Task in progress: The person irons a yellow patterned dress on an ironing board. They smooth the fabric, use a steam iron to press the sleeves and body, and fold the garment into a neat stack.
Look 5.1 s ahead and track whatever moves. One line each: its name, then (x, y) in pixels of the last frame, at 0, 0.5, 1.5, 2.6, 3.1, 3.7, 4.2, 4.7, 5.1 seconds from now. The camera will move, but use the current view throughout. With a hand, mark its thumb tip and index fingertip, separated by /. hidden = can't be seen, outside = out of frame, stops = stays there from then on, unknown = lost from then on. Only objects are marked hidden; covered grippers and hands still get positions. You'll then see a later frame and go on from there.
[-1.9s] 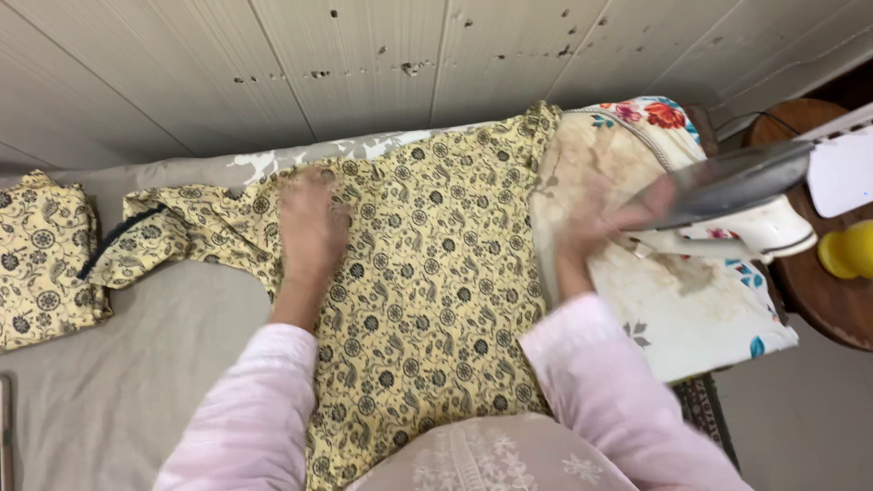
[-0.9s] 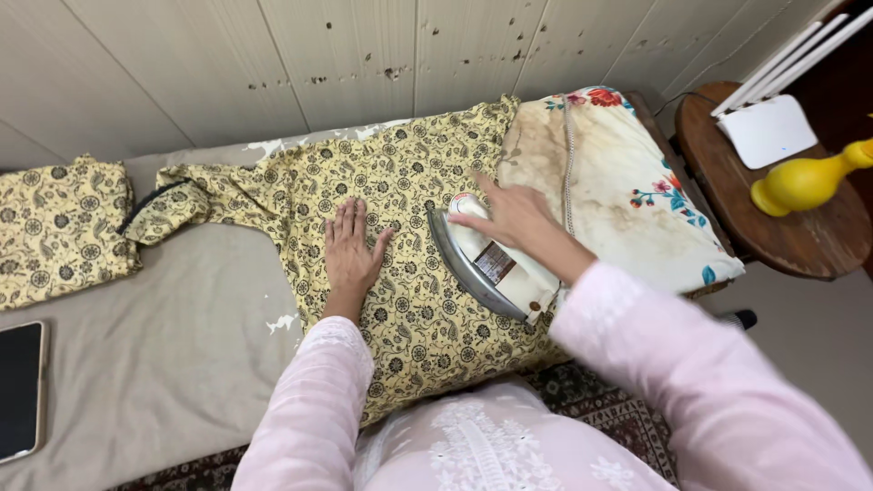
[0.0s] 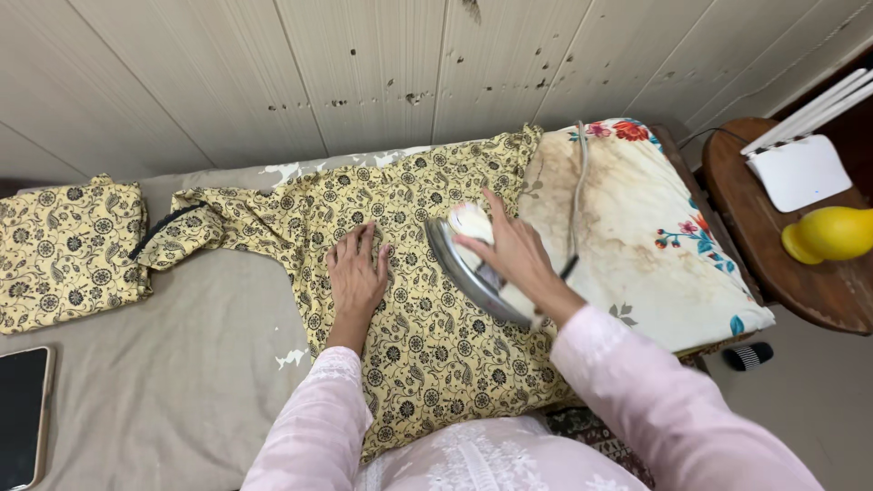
white steam iron: (484, 270) (442, 163) (423, 210) (338, 196) (344, 259) (331, 210) (431, 365) (481, 166) (471, 264)
left hand: (385, 244)/(368, 221) (380, 239)/(368, 220) (360, 237)/(343, 220) (276, 199)/(260, 196) (218, 190)/(215, 170) (255, 241)/(251, 236) (339, 250)/(330, 234) (367, 255)/(336, 233) (364, 251)/(334, 235)
right hand: (457, 237)/(485, 189) (413, 125)/(443, 91) (401, 161)/(438, 137) (316, 155)/(307, 133) (327, 213)/(325, 188) (313, 157)/(307, 134) (411, 356)/(392, 320) (460, 131)/(479, 138) (451, 237)/(466, 235)

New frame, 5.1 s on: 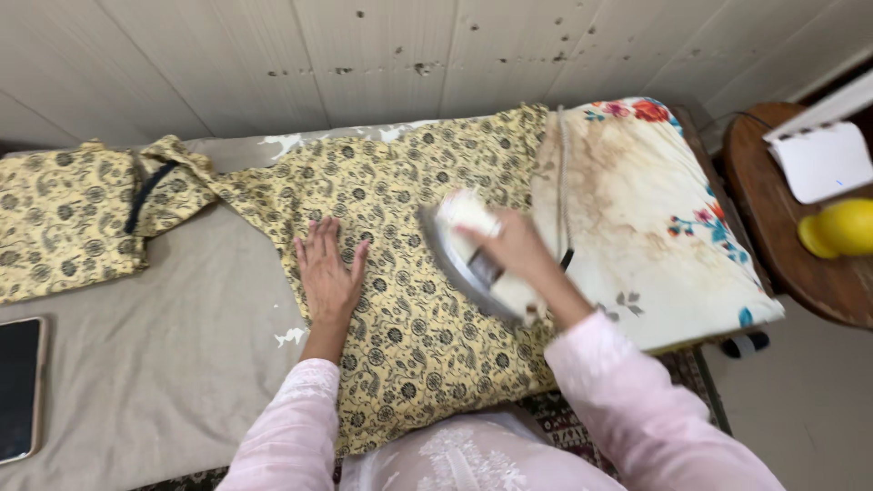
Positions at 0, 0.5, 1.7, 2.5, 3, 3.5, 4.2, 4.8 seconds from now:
white steam iron: (480, 259) (502, 298) (662, 202) stops
yellow patterned dress with black trim: (409, 273) (409, 273) (425, 278) outside (387, 227) (395, 238) (402, 250) (404, 249)
left hand: (365, 238)/(334, 218) (387, 234)/(357, 210) (335, 249)/(273, 250) outside outside (255, 88)/(271, 135) (267, 131)/(268, 139) (282, 136)/(279, 143)
right hand: (460, 228)/(474, 226) (484, 289)/(496, 253) (633, 228)/(660, 233) (816, 204)/(771, 179) outside (486, 79)/(486, 99) (496, 108)/(496, 101) (481, 119)/(492, 127)

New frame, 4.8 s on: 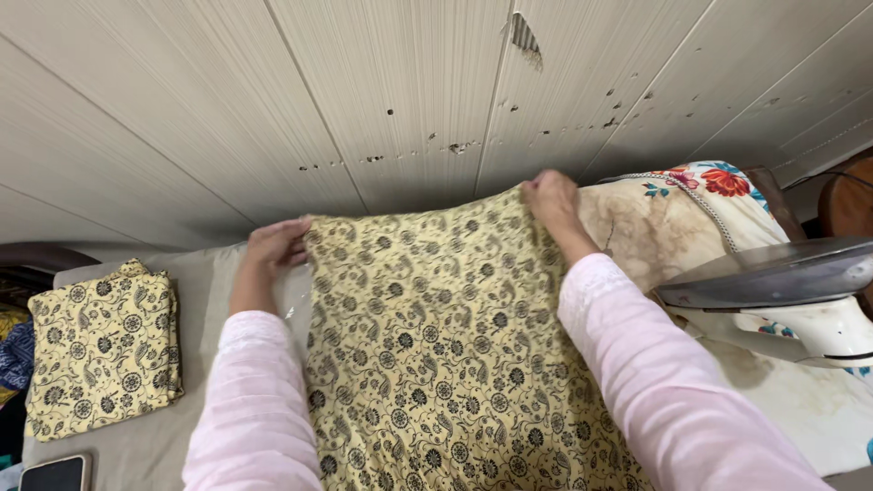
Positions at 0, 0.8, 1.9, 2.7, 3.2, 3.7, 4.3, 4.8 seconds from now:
yellow patterned dress with black trim: (443, 348) (481, 378) (458, 421) (452, 380) (470, 381) (458, 386) (461, 385) (466, 378)
left hand: (311, 223)/(308, 227) (341, 456)/(337, 438) outside (299, 405)/(302, 406) (320, 367)/(329, 363) (317, 372)/(327, 381) (338, 414)/(305, 392) (306, 351)/(296, 363)
right hand: (521, 187)/(534, 193) (632, 399)/(638, 388) (670, 434)/(672, 437) (590, 329)/(599, 338) (607, 342)/(618, 333) (607, 343)/(617, 335) (612, 331)/(628, 327) (598, 313)/(611, 314)

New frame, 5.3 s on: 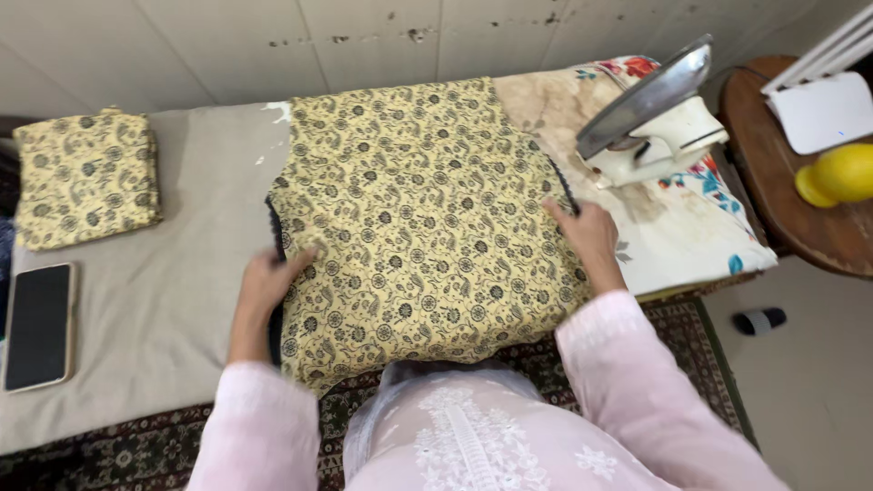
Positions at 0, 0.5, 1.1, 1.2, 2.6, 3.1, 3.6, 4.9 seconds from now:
white steam iron: (652, 123) (652, 123) (632, 97) (607, 132) (442, 262) (341, 234) (298, 161) (602, 173)
yellow patterned dress with black trim: (416, 225) (419, 225) (418, 207) stops
left hand: (309, 256)/(296, 263) (298, 325)/(260, 330) (588, 341)/(581, 313) (576, 302)/(579, 314) (298, 177)/(282, 187) (282, 185)/(273, 182) (282, 277)/(279, 279) (339, 234)/(295, 211)
right hand: (550, 208)/(571, 216) (594, 249)/(620, 237) (626, 125)/(701, 83) (591, 138)/(644, 86) (417, 284)/(400, 237) (317, 207)/(323, 169) (284, 108)/(299, 72) (594, 145)/(609, 107)

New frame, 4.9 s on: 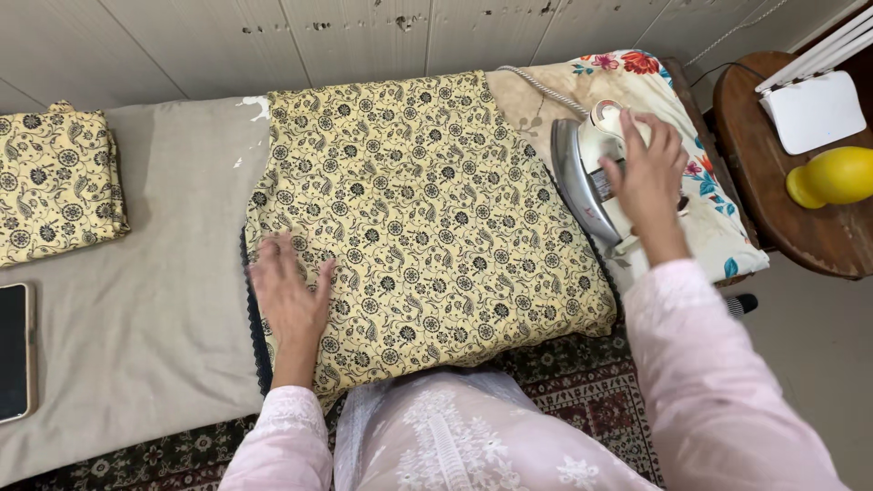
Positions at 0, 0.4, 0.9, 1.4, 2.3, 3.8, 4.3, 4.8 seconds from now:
white steam iron: (600, 184) (608, 193) (608, 193) (608, 193) (597, 180) (449, 281) (502, 130) (444, 212)
yellow patterned dress with black trim: (416, 232) (415, 244) (390, 212) (372, 131) (359, 195) stops
left hand: (330, 259)/(279, 235) (303, 369)/(276, 388) (60, 234)/(81, 217) (72, 216)/(44, 210) (520, 262)/(494, 233) (320, 207)/(324, 201) (378, 219)/(325, 188) (278, 226)/(221, 209)
right hand: (596, 159)/(613, 120) (580, 295)/(614, 283) (642, 141)/(633, 131) (622, 137)/(623, 110) (591, 148)/(627, 123) (425, 288)/(433, 250) (478, 103)/(503, 98) (416, 207)/(438, 189)

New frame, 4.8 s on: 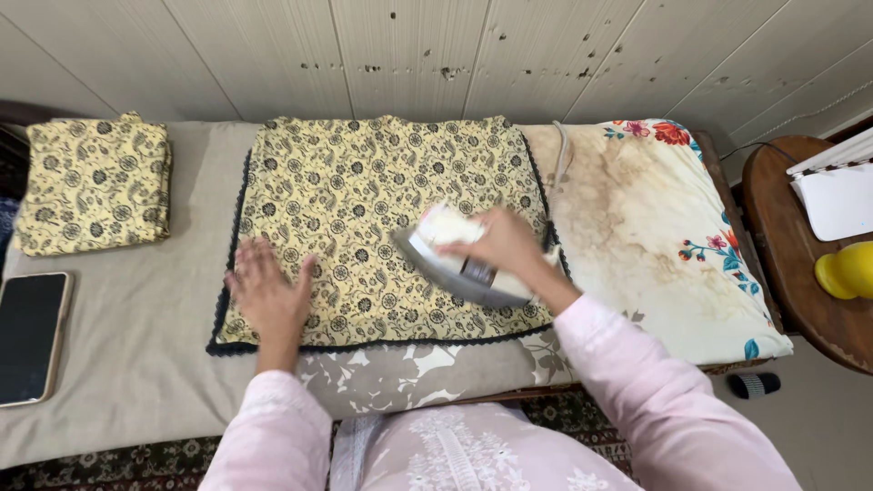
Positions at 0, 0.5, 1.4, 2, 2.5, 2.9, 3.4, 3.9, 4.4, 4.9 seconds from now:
white steam iron: (471, 263) (336, 230) (281, 341) (551, 168) (672, 207) (599, 212) stops
yellow patterned dress with black trim: (385, 232) (385, 232) (385, 232) (385, 232) (385, 232) (389, 247) (373, 58) (500, 18) (360, 101) (409, 206)
left hand: (313, 260)/(264, 239) (245, 318)/(216, 321) (188, 286)/(186, 277) (350, 266)/(302, 236) (326, 256)/(271, 244) (260, 273)/(239, 285) outside (241, 48)/(230, 55) outside (271, 227)/(314, 152)
right hand: (445, 256)/(467, 239) (311, 227)/(338, 192) (291, 349)/(317, 312) (542, 139)/(564, 136) (670, 230)/(683, 228) (517, 279)/(553, 263) outside outside outside unknown

